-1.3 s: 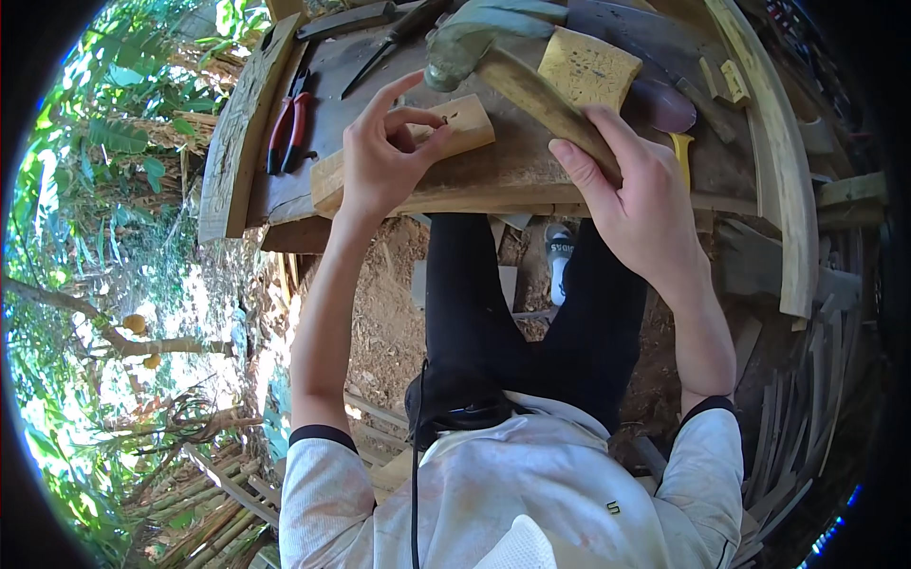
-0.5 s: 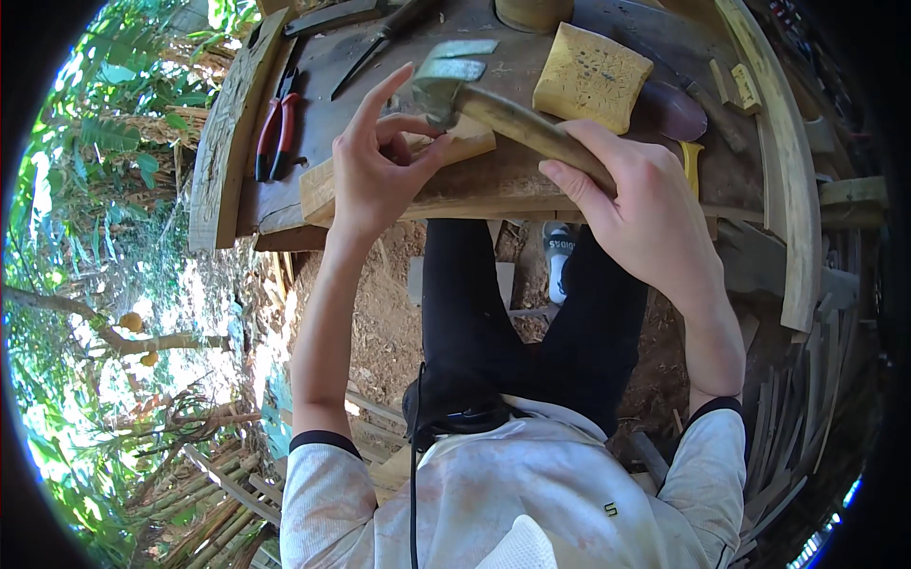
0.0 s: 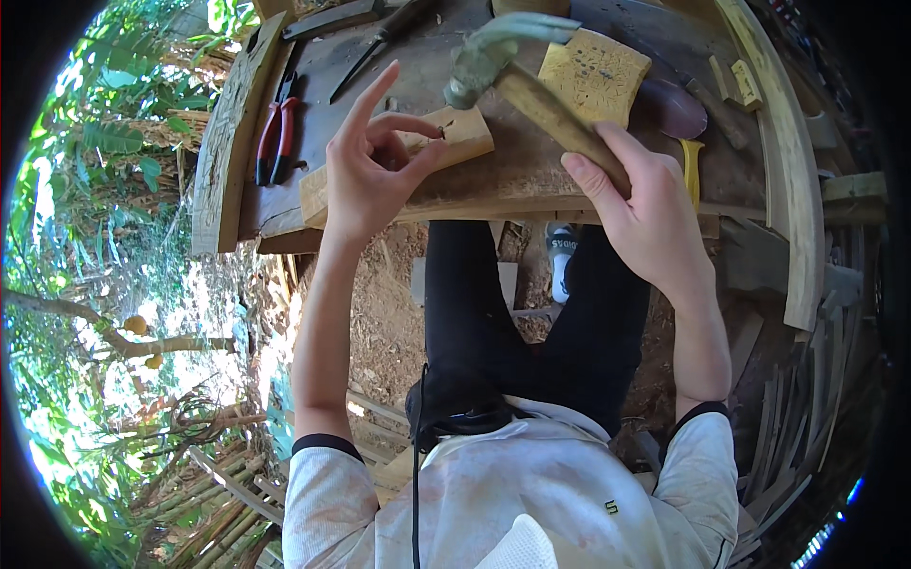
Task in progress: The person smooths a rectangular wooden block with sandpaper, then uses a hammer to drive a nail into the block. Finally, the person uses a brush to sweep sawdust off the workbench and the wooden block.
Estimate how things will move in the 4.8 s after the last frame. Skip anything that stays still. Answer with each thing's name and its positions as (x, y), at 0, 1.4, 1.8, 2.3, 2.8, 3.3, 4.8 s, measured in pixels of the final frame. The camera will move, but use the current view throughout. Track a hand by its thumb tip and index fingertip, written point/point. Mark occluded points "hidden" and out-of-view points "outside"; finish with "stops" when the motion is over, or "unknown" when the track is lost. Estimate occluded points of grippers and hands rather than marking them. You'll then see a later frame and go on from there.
claw hammer with wooden handle: (527, 92) (534, 130) (535, 129) (537, 128) (520, 96) (499, 116) (521, 123)
left hand: (439, 144)/(397, 66) (433, 139)/(421, 73) (435, 138)/(423, 76) (436, 140)/(424, 75) (438, 137)/(422, 69) (440, 135)/(425, 69) (438, 139)/(429, 75)
right hand: (567, 161)/(585, 149) (546, 196)/(562, 198) (547, 195)/(561, 192) (549, 194)/(562, 194) (546, 182)/(565, 172) (548, 183)/(573, 163) (552, 184)/(567, 181)

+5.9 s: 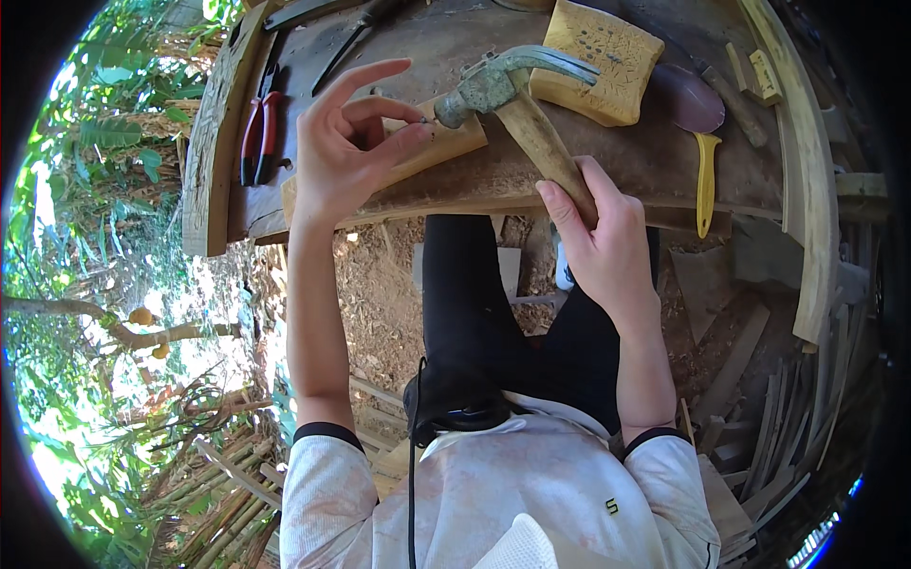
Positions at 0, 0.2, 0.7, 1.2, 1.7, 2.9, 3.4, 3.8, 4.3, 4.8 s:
claw hammer with wooden handle: (521, 115) (520, 115) (521, 114) (494, 115) (501, 83) (526, 116) (526, 119) (526, 118) (527, 117) (495, 109)
right hand: (540, 186)/(562, 176) (541, 187)/(563, 176) (540, 185)/(563, 174) (539, 188)/(565, 169) (541, 178)/(568, 153) (541, 190)/(565, 178) (535, 193)/(556, 182) (536, 193)/(558, 180) (537, 191)/(558, 183) (540, 179)/(568, 157)

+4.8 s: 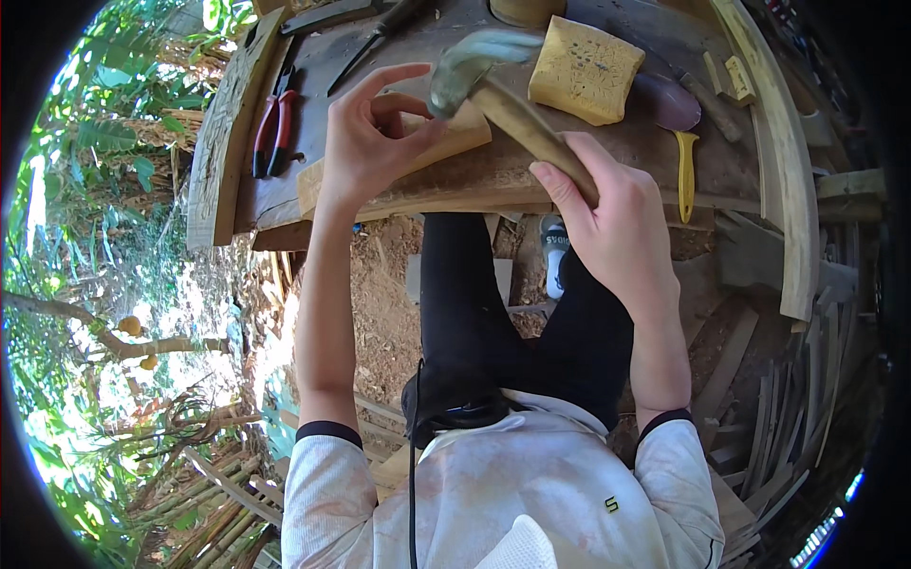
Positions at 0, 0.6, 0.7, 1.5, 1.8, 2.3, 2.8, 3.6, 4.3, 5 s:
claw hammer with wooden handle: (501, 107) (499, 106) (499, 102) (528, 113) (528, 112) (526, 113) (526, 113) (526, 112) (514, 93) (494, 112)
left hand: (437, 124)/(428, 73) (437, 123)/(427, 73) (437, 124)/(427, 74) (436, 129)/(424, 83) (435, 130)/(421, 86) (430, 126)/(416, 86) (434, 127)/(420, 89) (433, 125)/(422, 91) (439, 123)/(421, 82) (438, 124)/(418, 82)
right hand: (540, 165)/(563, 149) (540, 161)/(561, 146) (539, 163)/(560, 148) (545, 174)/(560, 168) (544, 173)/(559, 169) (542, 176)/(560, 168) (541, 176)/(559, 169) (542, 174)/(559, 170) (543, 163)/(562, 145) (537, 169)/(557, 148)

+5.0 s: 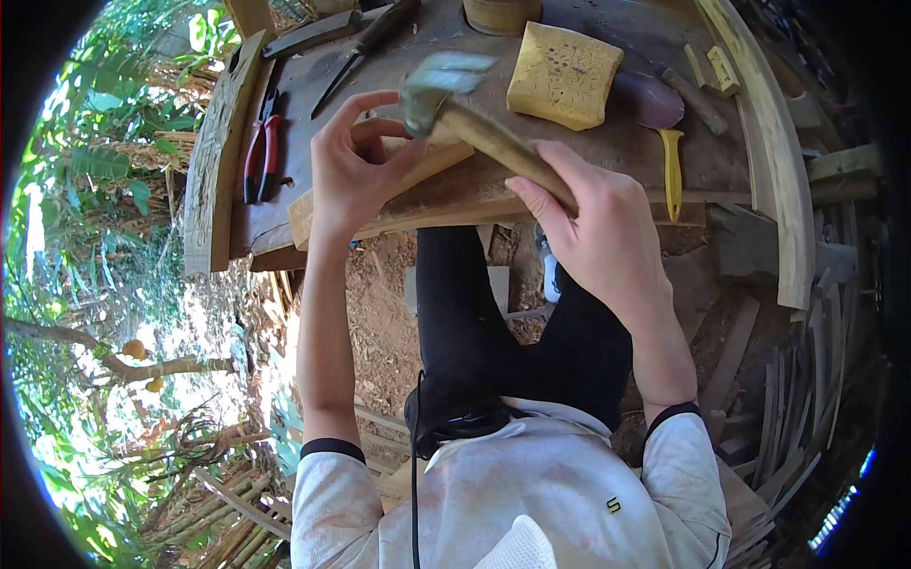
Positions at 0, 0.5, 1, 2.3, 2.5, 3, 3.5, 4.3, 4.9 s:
claw hammer with wooden handle: (474, 127) (500, 118) (499, 129) (499, 130) (498, 128) (478, 122) (475, 123) (498, 120) (494, 122)
left hand: (421, 141)/(400, 99) (419, 144)/(406, 105) (412, 148)/(403, 111) (413, 144)/(396, 104) (415, 141)/(400, 106) (419, 143)/(395, 106) (420, 142)/(394, 105) (415, 147)/(399, 119) (411, 139)/(393, 119)
right hand: (519, 182)/(539, 158) (528, 181)/(543, 166) (522, 189)/(535, 177) (520, 187)/(535, 179) (521, 185)/(536, 177) (517, 183)/(535, 156) (520, 175)/(535, 146) (520, 173)/(533, 167) (517, 176)/(532, 169)

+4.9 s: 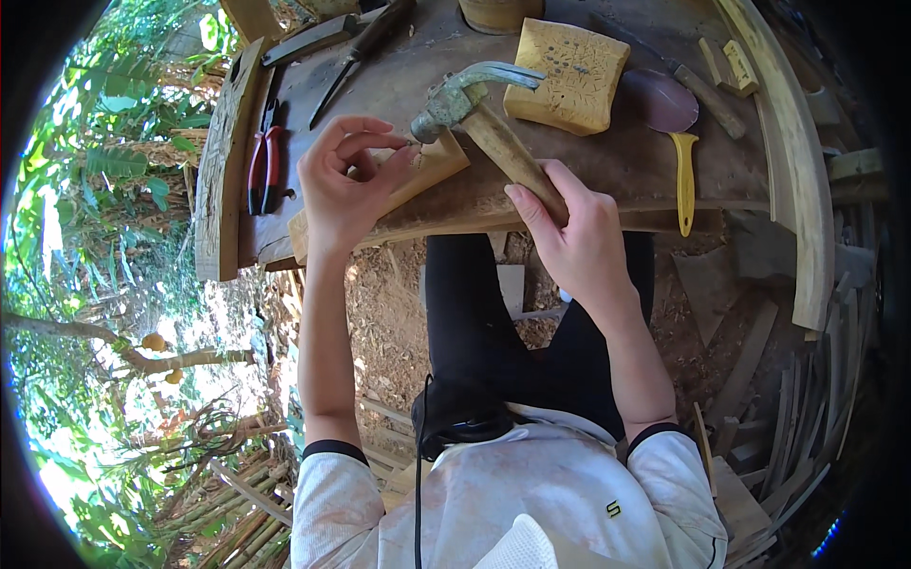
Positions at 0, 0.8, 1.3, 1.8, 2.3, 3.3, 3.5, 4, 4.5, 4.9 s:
claw hammer with wooden handle: (490, 131) (492, 130) (483, 105) (469, 125) (466, 135) (494, 143) (493, 145) (497, 145) (498, 143) (496, 120)
left hand: (406, 151)/(386, 131) (409, 148)/(391, 128) (414, 147)/(395, 134) (414, 148)/(390, 127) (416, 150)/(380, 87) (415, 150)/(375, 87) (412, 154)/(373, 90) (406, 150)/(374, 96) (407, 149)/(380, 98) (411, 148)/(383, 95)
right hand: (514, 189)/(532, 179) (514, 188)/(535, 180) (519, 178)/(541, 154) (521, 184)/(543, 155) (514, 187)/(534, 156) (514, 206)/(531, 195) (513, 208)/(529, 197) (511, 210)/(527, 200) (512, 210)/(528, 199) (519, 193)/(535, 171)

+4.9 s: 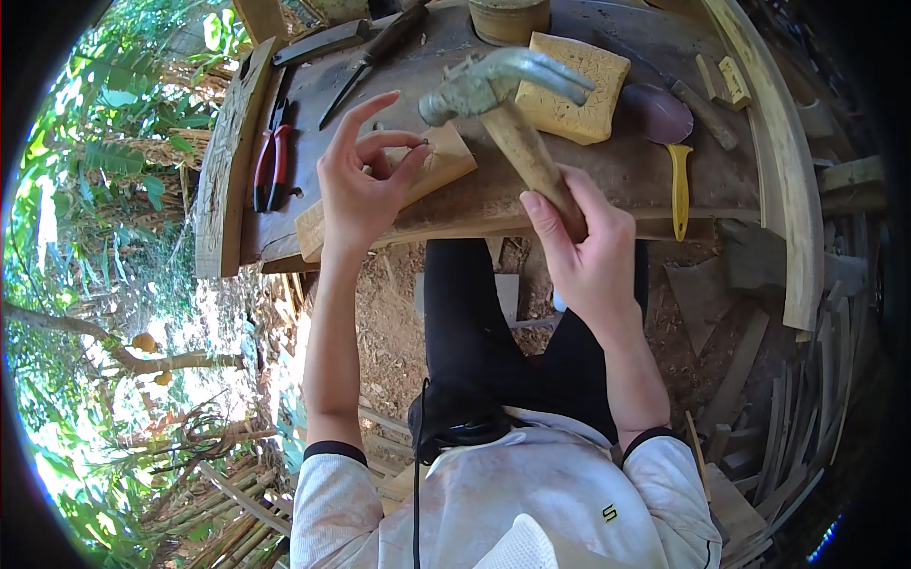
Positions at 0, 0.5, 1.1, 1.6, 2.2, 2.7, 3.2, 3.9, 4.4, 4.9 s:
claw hammer with wooden handle: (507, 127) (479, 129) (501, 133) (517, 152) (515, 152) (515, 151) (480, 124) (505, 134) (512, 148) (513, 148)
right hand: (527, 196)/(541, 177) (518, 194)/(536, 168) (530, 198)/(544, 182) (533, 217)/(547, 207) (530, 216)/(547, 208) (530, 215)/(547, 206) (518, 187)/(536, 164) (536, 197)/(552, 179) (536, 209)/(548, 194) (536, 211)/(546, 195)

